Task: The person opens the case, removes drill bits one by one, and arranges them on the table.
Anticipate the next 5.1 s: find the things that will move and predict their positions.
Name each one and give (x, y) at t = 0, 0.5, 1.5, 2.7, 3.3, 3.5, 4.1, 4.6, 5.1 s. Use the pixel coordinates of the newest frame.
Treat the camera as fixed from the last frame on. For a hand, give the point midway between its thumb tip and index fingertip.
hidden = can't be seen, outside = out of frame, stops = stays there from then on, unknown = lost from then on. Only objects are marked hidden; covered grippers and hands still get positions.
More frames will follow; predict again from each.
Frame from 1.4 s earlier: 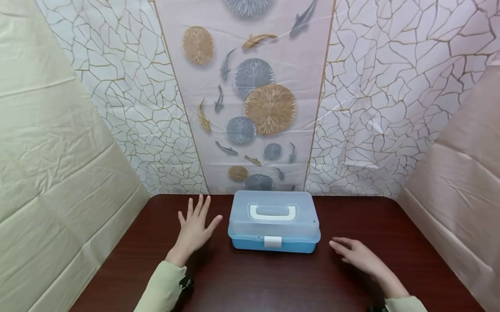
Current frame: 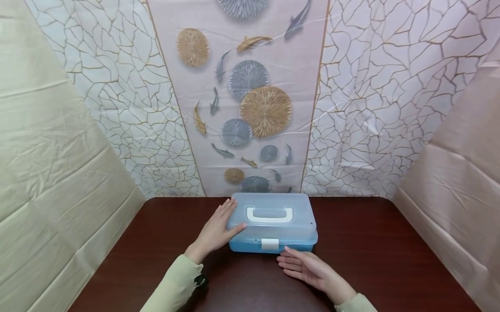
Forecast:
blue plastic toolbox with clear lid: (273, 224) (277, 220) stops
right hand: (289, 251) (289, 241) (290, 236) (288, 236) (287, 233) (288, 231) (288, 231) (289, 233) (285, 241)

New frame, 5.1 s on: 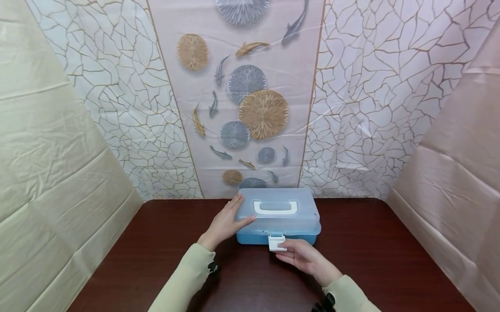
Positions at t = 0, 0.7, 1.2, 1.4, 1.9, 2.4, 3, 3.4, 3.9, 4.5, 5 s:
blue plastic toolbox with clear lid: (277, 218) (279, 221) (280, 230) (280, 233) (279, 236) (278, 237) (277, 235) (276, 232) stops
left hand: (255, 206) (254, 209) (254, 220) (254, 225) (253, 227) (251, 213) (252, 195) (250, 184) (250, 172) (248, 170) (244, 170)
right hand: (282, 241) (280, 251) (280, 265) (279, 269) (280, 273) (280, 277) stops

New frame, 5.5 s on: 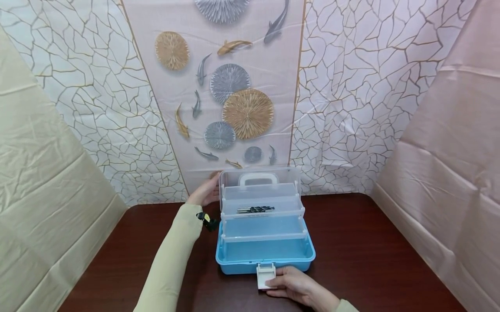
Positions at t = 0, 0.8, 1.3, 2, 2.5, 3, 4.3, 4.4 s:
left hand: (229, 176) (229, 185) (234, 192) (234, 200) (235, 200) (235, 204) (219, 181) (219, 181)

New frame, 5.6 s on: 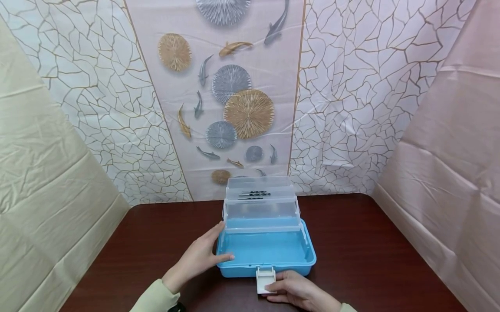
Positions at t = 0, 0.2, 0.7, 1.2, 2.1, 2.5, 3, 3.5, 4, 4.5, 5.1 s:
right hand: (269, 285) (269, 285) (268, 284) (269, 284) (299, 247) (302, 203) (282, 177) (266, 181) (266, 188) (269, 192) (270, 194)

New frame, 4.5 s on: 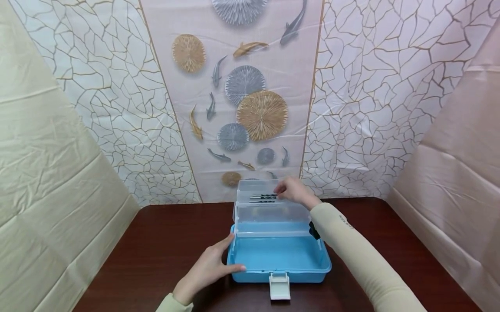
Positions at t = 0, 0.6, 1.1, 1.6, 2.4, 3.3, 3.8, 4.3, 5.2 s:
black and silver drill bit: (266, 198) (266, 198) (266, 199) (274, 189) (319, 185) (332, 211) (336, 223) (337, 227) (337, 227)
right hand: (281, 195) (282, 197) (282, 198) (292, 188) (336, 185) (349, 212) (354, 222) (354, 225) (354, 226)

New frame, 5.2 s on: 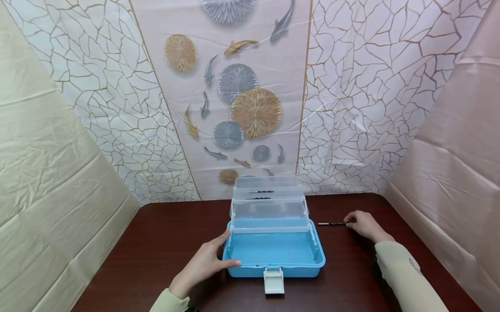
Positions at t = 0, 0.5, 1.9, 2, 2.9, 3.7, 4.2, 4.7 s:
right hand: (351, 222) (351, 223) (344, 202) (341, 196) (292, 178) (276, 184) (272, 189) (273, 193)

